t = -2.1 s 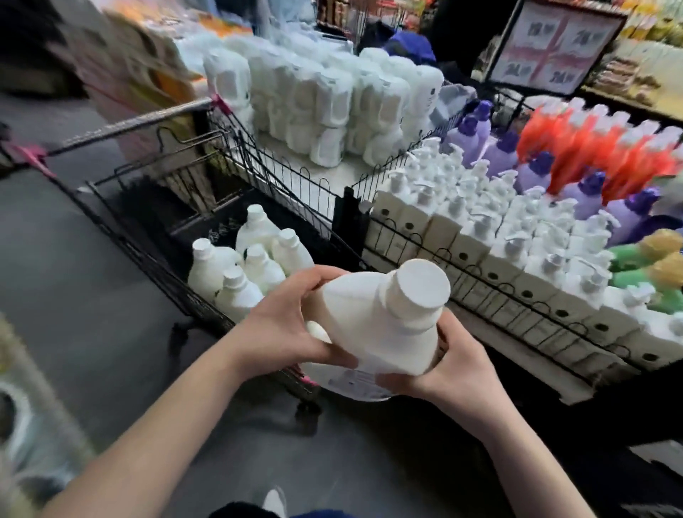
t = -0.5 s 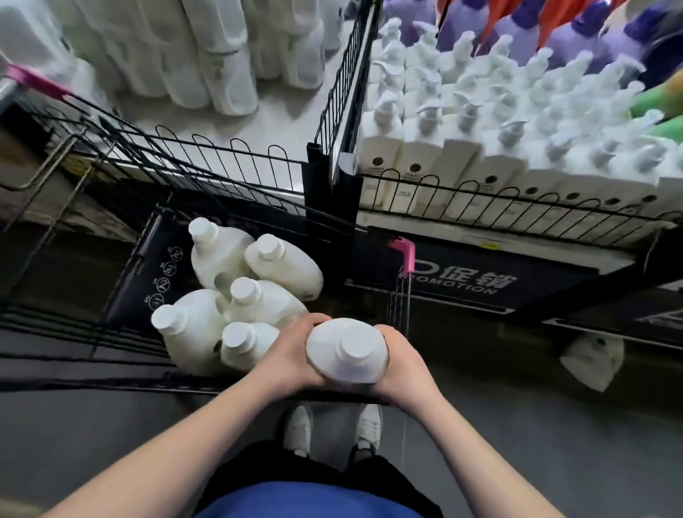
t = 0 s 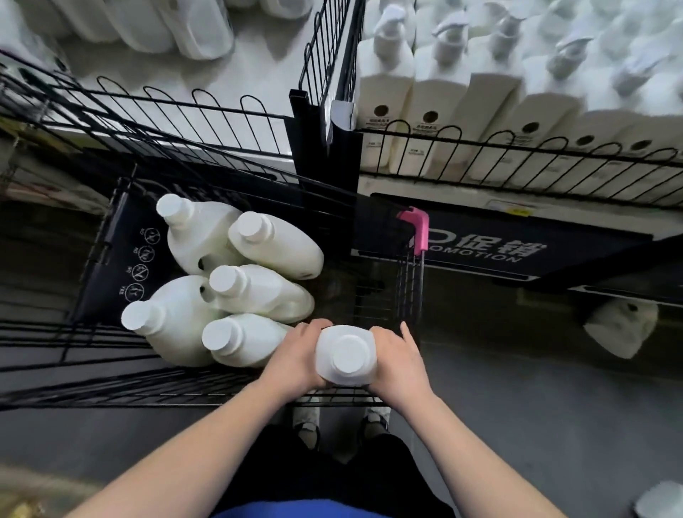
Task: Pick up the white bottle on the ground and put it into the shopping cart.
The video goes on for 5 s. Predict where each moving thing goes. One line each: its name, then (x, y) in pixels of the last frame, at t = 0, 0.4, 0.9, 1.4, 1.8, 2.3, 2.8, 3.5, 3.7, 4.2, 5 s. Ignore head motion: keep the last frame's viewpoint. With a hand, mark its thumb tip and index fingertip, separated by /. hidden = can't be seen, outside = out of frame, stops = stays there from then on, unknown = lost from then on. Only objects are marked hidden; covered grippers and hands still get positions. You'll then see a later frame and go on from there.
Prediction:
left hand: (337, 382)/(332, 327) (329, 386)/(326, 329) (326, 360)/(320, 281) (345, 263)/(344, 93) (486, 346)/(548, 54) outside unknown
right hand: (365, 370)/(367, 353) (364, 374)/(364, 331) (355, 356)/(362, 290) (457, 275)/(536, 150) (657, 384)/outside outside unknown

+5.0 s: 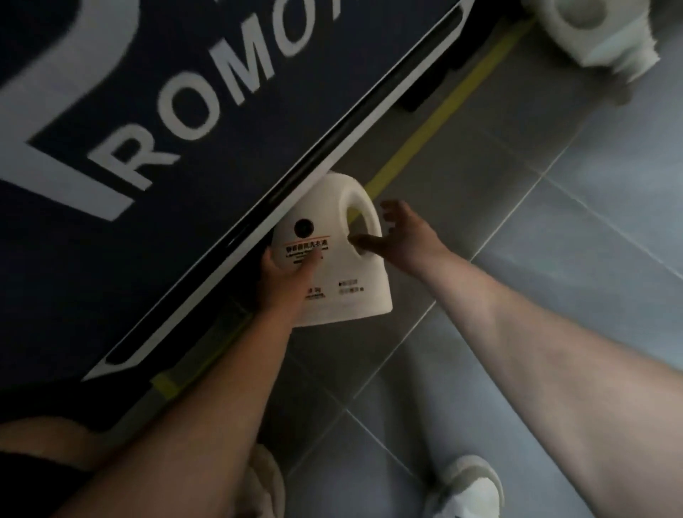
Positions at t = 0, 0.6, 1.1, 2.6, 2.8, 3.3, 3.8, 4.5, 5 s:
white laundry detergent bottle: (331, 254) (341, 267) (354, 290) (419, 256) (422, 253) (443, 254) hidden hidden hidden
left hand: (322, 249)/(272, 245) (338, 266)/(296, 233) (363, 259)/(337, 244) (395, 301)/(399, 207) (404, 299)/(403, 206) (426, 331)/(415, 198) unknown
right hand: (351, 239)/(378, 205) (350, 287)/(379, 284) (380, 278)/(418, 280) (427, 302)/(463, 223) (424, 298)/(458, 222) (466, 342)/(498, 204) unknown

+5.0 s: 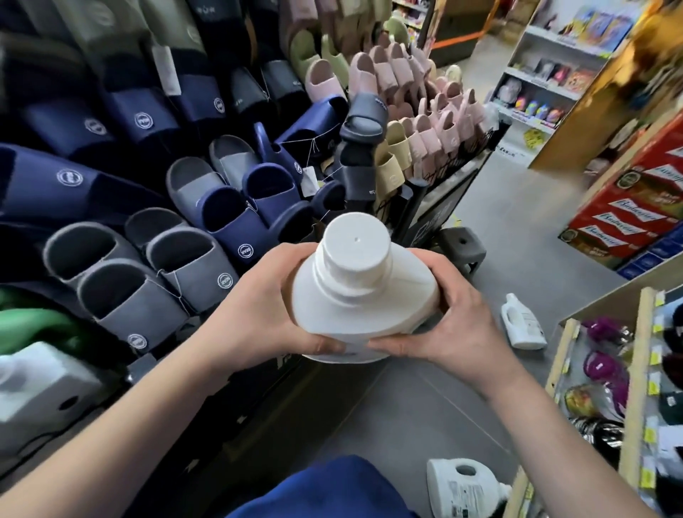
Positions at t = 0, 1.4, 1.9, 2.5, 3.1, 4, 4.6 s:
white laundry detergent bottle: (361, 292) hidden hidden hidden hidden outside outside

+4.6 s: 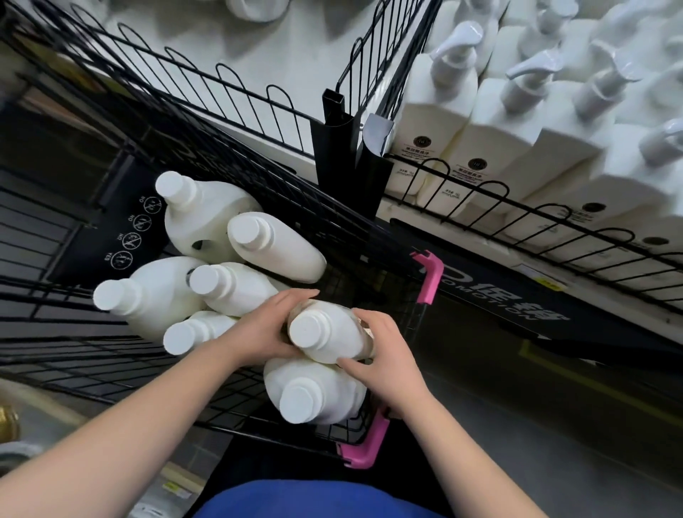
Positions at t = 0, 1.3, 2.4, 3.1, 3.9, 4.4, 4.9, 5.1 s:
white laundry detergent bottle: (329, 333) outside hidden hidden hidden hidden hidden hidden
left hand: (306, 354)/(317, 292) outside unknown

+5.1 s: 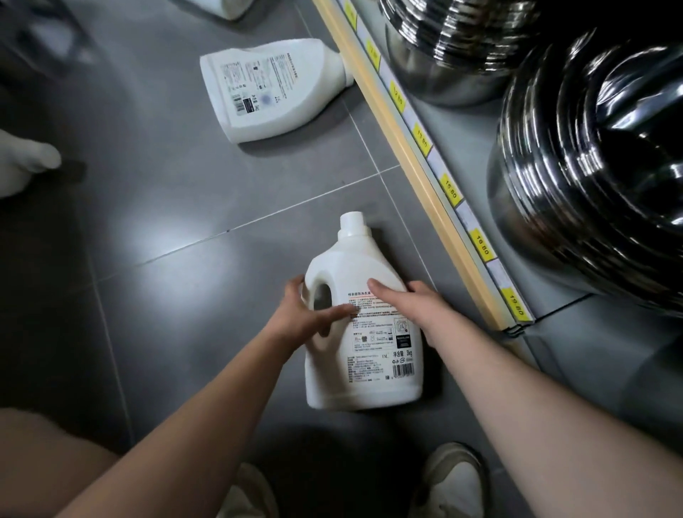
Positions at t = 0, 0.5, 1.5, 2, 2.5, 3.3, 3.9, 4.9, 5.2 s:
white laundry detergent bottle: (362, 320) (355, 308) (333, 253) (330, 263) (334, 253) hidden hidden hidden hidden
left hand: (351, 313)/(309, 281) (351, 295)/(306, 260) (313, 295)/(298, 211) (314, 311)/(300, 221) (332, 307)/(317, 204) unknown
right hand: (359, 283)/(394, 287) (361, 279)/(384, 284) (350, 303)/(377, 234) (347, 316)/(368, 225) (350, 313)/(374, 233) unknown

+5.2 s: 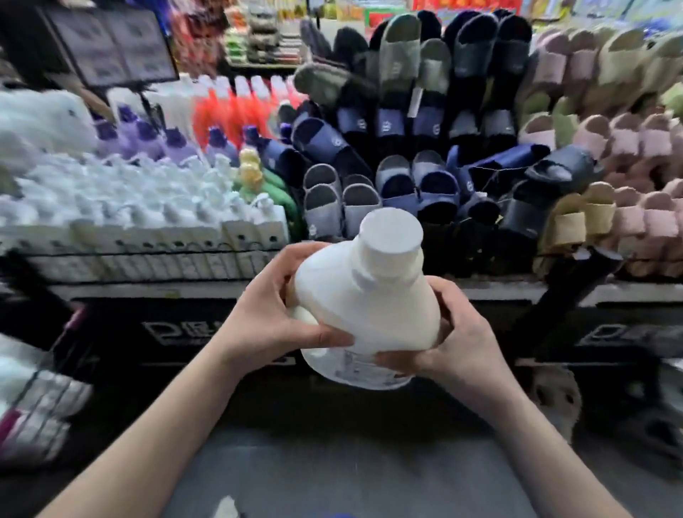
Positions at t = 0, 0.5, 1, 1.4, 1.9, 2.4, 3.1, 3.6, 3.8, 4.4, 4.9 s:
white laundry detergent bottle: (366, 304) (46, 335) outside outside outside (23, 315) (49, 347) (30, 333) stops
left hand: (351, 339)/(337, 251) outside outside outside outside outside (15, 342)/(24, 313) outside/(5, 296) outside outside outside
right hand: (379, 366)/(405, 284) (19, 386)/(58, 299) outside outside outside outside/(17, 296) (35, 347)/(56, 323) (10, 332)/(35, 304) outside/(14, 274) outside outside

